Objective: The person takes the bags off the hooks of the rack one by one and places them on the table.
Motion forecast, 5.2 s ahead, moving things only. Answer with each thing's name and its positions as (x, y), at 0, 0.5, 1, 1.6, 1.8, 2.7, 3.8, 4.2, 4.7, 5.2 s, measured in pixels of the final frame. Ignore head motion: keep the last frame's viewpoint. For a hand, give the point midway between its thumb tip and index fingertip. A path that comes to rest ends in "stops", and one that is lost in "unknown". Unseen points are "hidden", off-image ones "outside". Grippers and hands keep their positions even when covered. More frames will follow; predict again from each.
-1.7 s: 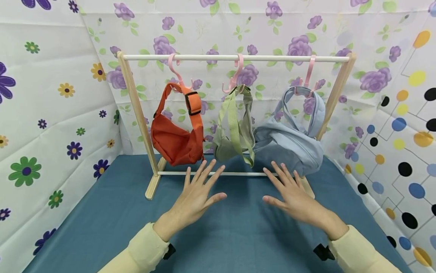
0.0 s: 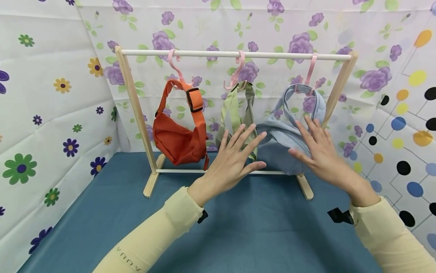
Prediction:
light blue shoulder bag: (286, 146) (286, 146) (286, 146) (286, 146) (286, 146) (286, 146) (286, 146) (286, 146) (296, 146) (297, 147)
left hand: (260, 149) (276, 135) (283, 125) (289, 113) (290, 110) (291, 94) stops
right hand: (288, 136) (296, 125) (299, 115) (308, 96) (308, 92) (304, 66) (301, 61) stops

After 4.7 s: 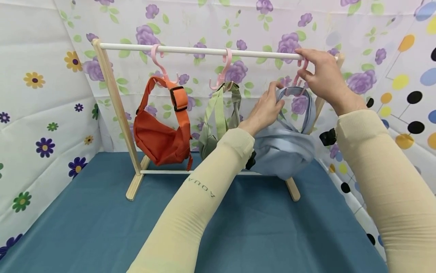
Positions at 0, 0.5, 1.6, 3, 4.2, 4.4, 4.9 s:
light blue shoulder bag: (282, 149) (283, 150) (282, 149) (278, 154) (281, 170) (289, 175) (300, 185)
left hand: (279, 94) (277, 93) (282, 88) (275, 92) (273, 103) (272, 109) (273, 128)
right hand: (292, 63) (292, 62) (293, 62) (316, 101) (306, 154) (313, 155) (324, 161)

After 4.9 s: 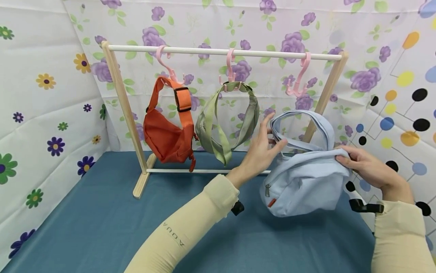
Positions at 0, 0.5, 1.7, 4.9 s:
light blue shoulder bag: (305, 182) (304, 190) (305, 207) (306, 210)
left hand: (277, 126) (285, 159) (278, 175) (274, 195)
right hand: (328, 159) (326, 164) (316, 173) (308, 178)

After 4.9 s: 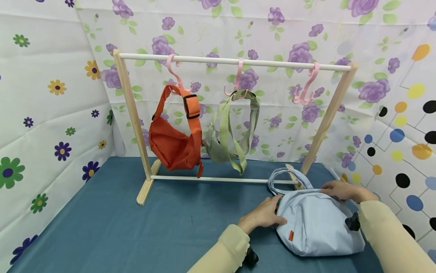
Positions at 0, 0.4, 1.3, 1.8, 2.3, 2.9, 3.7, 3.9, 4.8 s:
left hand: (280, 205) (278, 197) (273, 174) (263, 159) (252, 144) (238, 120) (232, 105) (231, 103) (230, 99)
right hand: (315, 187) (305, 179) (274, 163) (264, 149) (262, 136) (264, 112) (250, 82) (245, 75) (230, 65)

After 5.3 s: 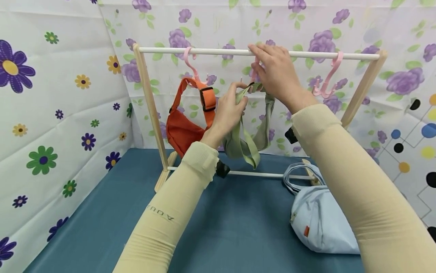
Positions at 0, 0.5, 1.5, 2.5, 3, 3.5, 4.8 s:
sage green crescent bag: (245, 141) (251, 138) (275, 140) (260, 162) (253, 166) (255, 169) (293, 162)
left hand: (244, 92) (248, 86) (254, 78) (249, 95) (245, 100) (244, 101) (238, 129)
right hand: (247, 59) (246, 58) (246, 59) (246, 60) (261, 65) (277, 101) (290, 103)

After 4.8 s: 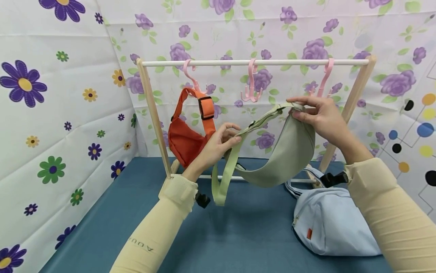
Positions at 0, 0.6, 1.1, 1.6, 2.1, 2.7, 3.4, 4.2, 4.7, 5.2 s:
sage green crescent bag: (280, 158) (285, 159) (277, 171) (265, 182) (262, 192) (260, 202) (257, 209) (256, 210) stops
left hand: (237, 134) (236, 153) (230, 156) (227, 157) (226, 163) (227, 172) (226, 180) stops
right hand: (285, 108) (289, 106) (292, 122) (291, 139) (288, 152) (285, 167) (280, 178) (281, 188) (280, 188) unknown

